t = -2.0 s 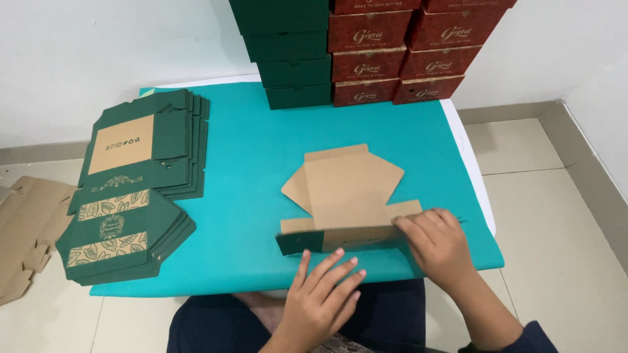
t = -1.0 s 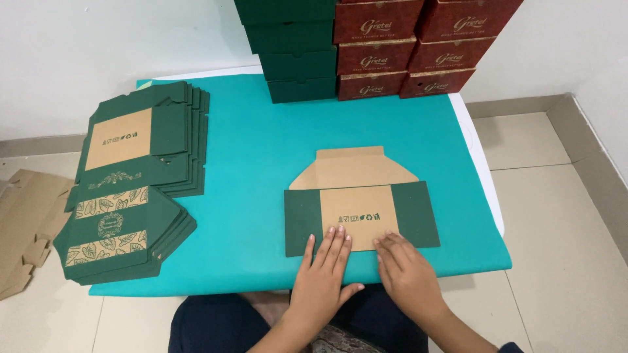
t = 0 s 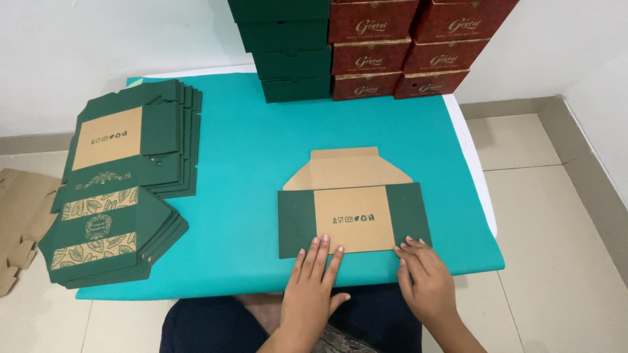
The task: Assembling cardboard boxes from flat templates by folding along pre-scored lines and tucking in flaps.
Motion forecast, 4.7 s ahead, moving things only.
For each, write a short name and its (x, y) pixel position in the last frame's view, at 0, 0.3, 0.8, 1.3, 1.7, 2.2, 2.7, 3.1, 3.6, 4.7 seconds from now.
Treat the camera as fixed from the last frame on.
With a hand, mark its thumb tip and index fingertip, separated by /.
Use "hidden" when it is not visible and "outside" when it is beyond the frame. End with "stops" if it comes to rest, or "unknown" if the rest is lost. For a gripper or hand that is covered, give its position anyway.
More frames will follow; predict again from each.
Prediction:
green and brown cardboard box template: (351, 204) (350, 203) (363, 213) (373, 215) (364, 204) (361, 201) (357, 199) (361, 199) (358, 201) (396, 198)
left hand: (351, 297)/(338, 247) (350, 290)/(338, 244) (310, 250)/(254, 204) (306, 250)/(290, 211) (302, 231)/(266, 192) (362, 281)/(341, 233) (363, 281)/(338, 231) (363, 281)/(340, 233) (370, 299)/(360, 238) (292, 259)/(302, 231)
right hand: (401, 263)/(399, 251) (383, 211)/(393, 183) (409, 196)/(404, 195) (415, 176)/(420, 163) (354, 248)/(351, 218) (354, 279)/(348, 244) (390, 266)/(398, 244) (370, 276)/(367, 243) (429, 194)/(436, 187) (348, 272)/(335, 245)

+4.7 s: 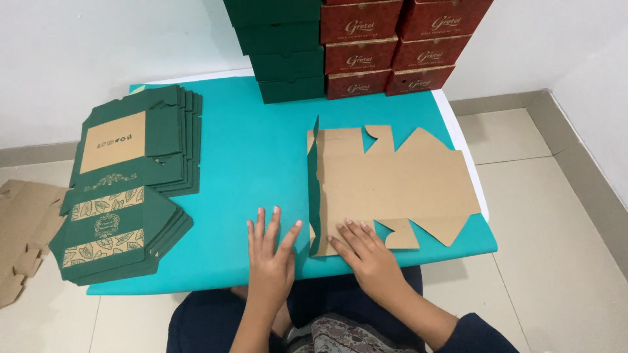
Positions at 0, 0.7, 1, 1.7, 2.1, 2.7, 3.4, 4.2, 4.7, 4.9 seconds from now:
green and brown cardboard box template: (388, 186) (369, 188) (364, 191) (364, 189) (367, 195) (369, 187) stops
left hand: (290, 250)/(299, 221) (284, 228)/(277, 219) (284, 234)/(281, 220) (310, 283)/(302, 259) (311, 264)/(301, 238) (308, 251)/(296, 227) (326, 258)/(303, 224) (322, 257)/(304, 226) (327, 254)/(301, 226) (326, 255)/(294, 225)
right hand: (345, 260)/(331, 234) (342, 271)/(333, 243) (323, 267)/(317, 246) (291, 286)/(283, 264) (326, 286)/(318, 259) (359, 224)/(358, 207) (321, 248)/(316, 223) (324, 243)/(322, 218) (362, 241)/(362, 219) (364, 239)/(363, 218)

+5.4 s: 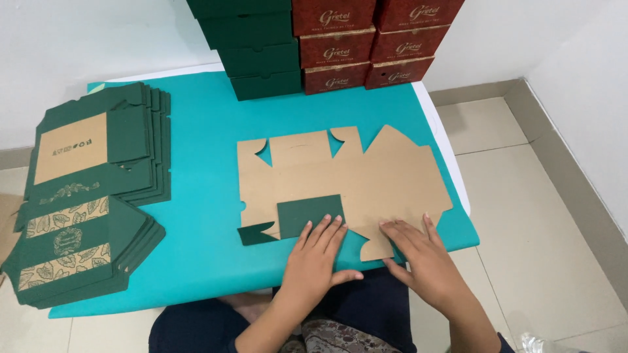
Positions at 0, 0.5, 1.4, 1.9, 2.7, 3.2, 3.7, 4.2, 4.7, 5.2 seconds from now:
green and brown cardboard box template: (341, 191) (335, 195) (336, 194) (337, 193) (336, 190) (303, 194) (303, 196) (305, 196) (304, 195) (307, 190)
left hand: (364, 279)/(343, 226) (373, 286)/(339, 228) (368, 286)/(342, 229) (375, 290)/(343, 230) (375, 281)/(362, 227) (364, 284)/(350, 229) (378, 282)/(348, 228) (374, 278)/(350, 227) (377, 276)/(350, 228) (363, 292)/(344, 236)
right hand: (386, 265)/(383, 225) (362, 218)/(369, 194) (354, 246)/(351, 229) (365, 251)/(363, 224) (402, 264)/(400, 226) (382, 222)/(385, 206) (364, 244)/(361, 220) (357, 250)/(358, 230) (392, 230)/(395, 222) (412, 229)/(409, 217)

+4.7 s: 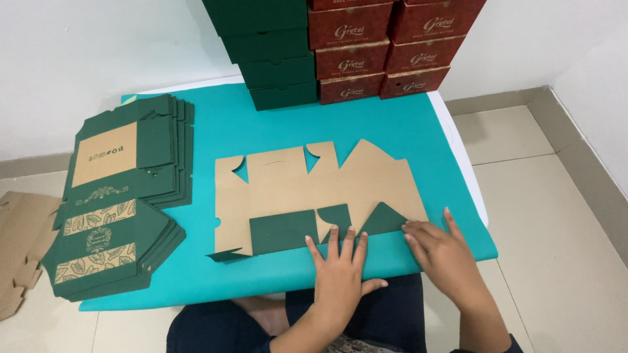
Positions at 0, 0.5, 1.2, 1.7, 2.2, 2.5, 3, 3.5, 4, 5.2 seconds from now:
green and brown cardboard box template: (317, 202) (320, 197) (363, 199) (355, 187) (358, 188) (357, 187) (357, 189) (353, 188) (366, 206) (371, 194)
left hand: (389, 285)/(362, 235) (374, 301)/(356, 244) (332, 290)/(333, 275) (340, 286)/(340, 270) (335, 281)/(339, 271) (335, 281)/(340, 274) (333, 283)/(339, 274) (329, 280)/(333, 273) (285, 272)/(289, 263) (295, 250)/(282, 233)
right hand: (405, 239)/(408, 231) (426, 239)/(423, 227) (334, 299)/(335, 290) (348, 286)/(350, 269) (369, 274)/(363, 247) (376, 273)/(369, 245) (373, 276)/(366, 249) (358, 281)/(347, 259) (376, 293)/(366, 276) (300, 250)/(295, 226)

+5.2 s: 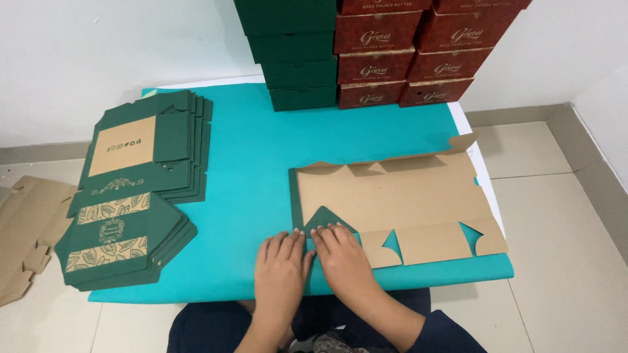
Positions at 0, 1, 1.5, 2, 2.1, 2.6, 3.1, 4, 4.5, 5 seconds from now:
green and brown cardboard box template: (392, 203) (397, 200) (396, 202) (397, 201) (397, 200) (397, 201) (398, 201) (394, 201) (396, 201) (359, 203)
left hand: (311, 253)/(300, 235) (347, 273)/(308, 230) (346, 270)/(308, 233) (343, 268)/(308, 234) (338, 265)/(307, 236) (391, 281)/(359, 235) (385, 287)/(362, 230) (394, 292)/(368, 226) (389, 277)/(359, 226) (330, 266)/(305, 231)
right hand: (317, 253)/(313, 229) (353, 262)/(353, 230) (376, 285)/(374, 240) (389, 233)/(397, 210) (381, 225)/(403, 187) (377, 224)/(384, 207) (377, 251)/(373, 229) (388, 249)/(382, 227) (413, 274)/(409, 249) (378, 263)/(376, 253)

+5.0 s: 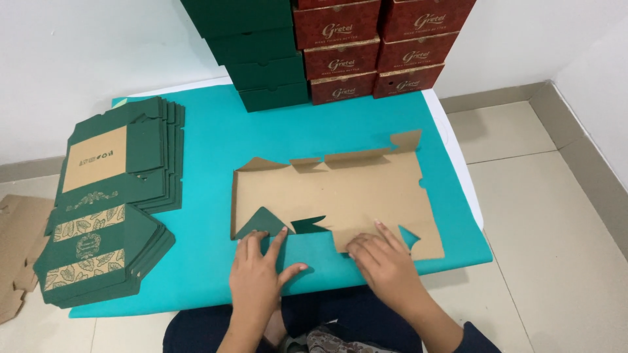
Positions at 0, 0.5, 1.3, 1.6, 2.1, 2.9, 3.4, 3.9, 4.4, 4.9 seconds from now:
green and brown cardboard box template: (332, 198) (325, 201) (324, 201) (325, 201) (323, 200) (325, 197) (324, 198) (319, 196) (314, 197) (309, 197)
left hand: (308, 264)/(281, 231) (347, 274)/(317, 231) (355, 285)/(323, 230) (361, 281)/(322, 230) (388, 292)/(367, 235) (404, 283)/(388, 229) (410, 284)/(381, 228) (372, 227)/(366, 194) (358, 221)/(361, 221) (369, 223)/(364, 221)
right hand: (353, 257)/(350, 248) (358, 227)/(357, 209) (339, 262)/(335, 230) (392, 257)/(387, 232) (388, 260)/(383, 231) (423, 228)/(447, 192) (422, 228)/(432, 209) (405, 232)/(408, 220) (395, 221)/(399, 220) (392, 216)/(383, 214)

